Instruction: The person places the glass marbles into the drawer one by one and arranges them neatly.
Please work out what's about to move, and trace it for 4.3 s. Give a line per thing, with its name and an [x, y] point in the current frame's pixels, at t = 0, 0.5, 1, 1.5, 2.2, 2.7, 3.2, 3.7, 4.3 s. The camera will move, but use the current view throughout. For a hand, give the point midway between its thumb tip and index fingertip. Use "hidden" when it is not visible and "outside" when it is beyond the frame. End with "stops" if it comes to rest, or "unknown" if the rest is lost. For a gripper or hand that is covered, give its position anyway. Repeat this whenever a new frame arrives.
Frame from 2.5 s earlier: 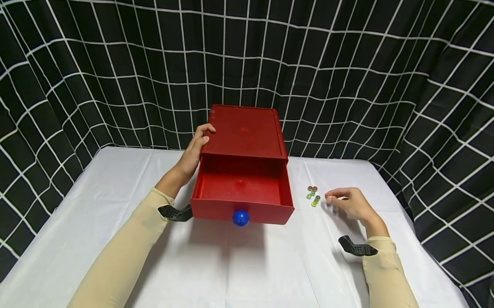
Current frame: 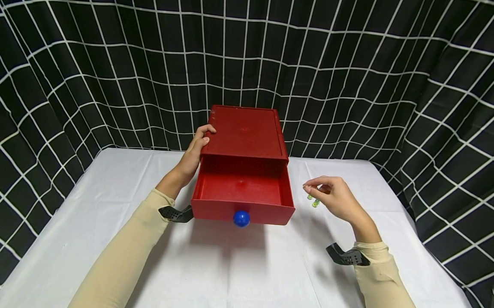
amber glass marble: [306, 187] [303, 187] [298, 187] [300, 183] [289, 192] hidden hidden hidden hidden
right hand: [310, 186] [307, 186] [303, 186] [305, 183] [296, 191] [295, 190] [303, 182] [323, 172] [323, 176]

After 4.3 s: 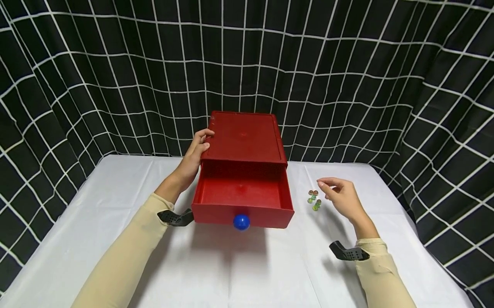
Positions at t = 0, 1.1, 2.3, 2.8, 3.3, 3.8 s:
reddish-brown glass marble: [316, 192] [315, 193] [320, 188] [320, 182] [316, 178] [311, 176]
right hand: [322, 179] [320, 189] [323, 184] [322, 178] [318, 175] [315, 174]

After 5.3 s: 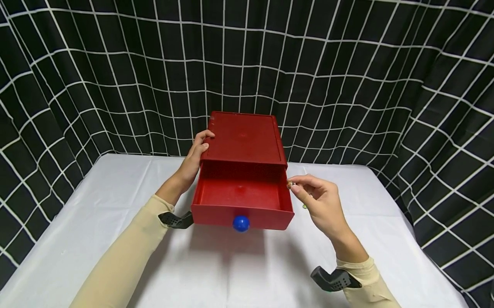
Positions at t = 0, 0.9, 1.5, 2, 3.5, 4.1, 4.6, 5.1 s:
reddish-brown glass marble: [290, 185] [282, 189] [280, 191] [280, 192] hidden hidden hidden hidden
right hand: [297, 183] [290, 187] [288, 188] [288, 189] [288, 191] [289, 189] [294, 187] [305, 180]

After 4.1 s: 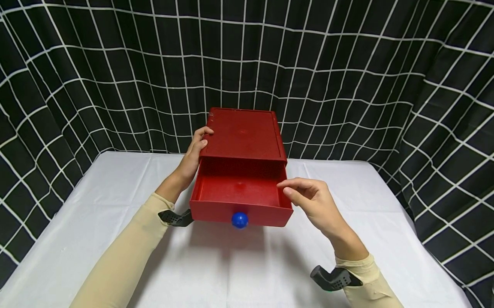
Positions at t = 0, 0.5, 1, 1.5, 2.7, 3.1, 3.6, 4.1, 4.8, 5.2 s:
right hand: [289, 186] [294, 184] [304, 177] [312, 172] [322, 179] [323, 186] [322, 191] [322, 194] stops

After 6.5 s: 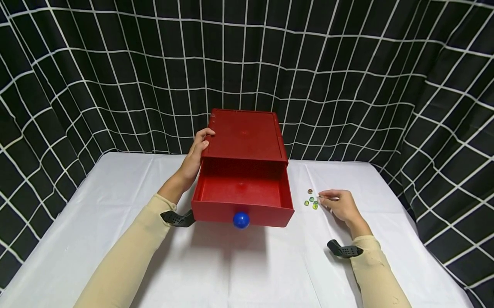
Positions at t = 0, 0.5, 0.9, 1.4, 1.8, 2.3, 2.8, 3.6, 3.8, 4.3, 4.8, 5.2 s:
brown-green glass marble: [320, 198] [321, 194] [319, 189] [317, 184] [314, 180] [310, 177] [309, 175] [290, 184] hidden hidden hidden hidden
right hand: [324, 193] [323, 190] [322, 185] [319, 181] [317, 178] [313, 177] [313, 174] [297, 183] [294, 185] stops

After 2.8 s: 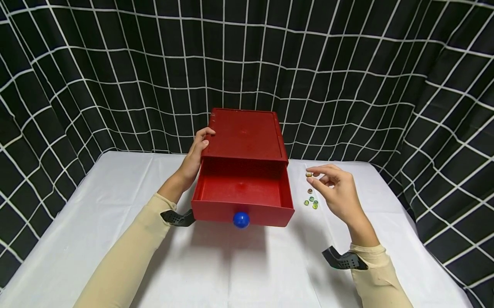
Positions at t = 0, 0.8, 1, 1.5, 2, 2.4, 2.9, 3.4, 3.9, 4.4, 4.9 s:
brown-green glass marble: [309, 175] [291, 183] hidden hidden hidden hidden hidden hidden hidden hidden hidden
right hand: [313, 174] [298, 182] [294, 184] [294, 185] [294, 185] [294, 185] [294, 185] [299, 182] [309, 176] [313, 174] [315, 177]

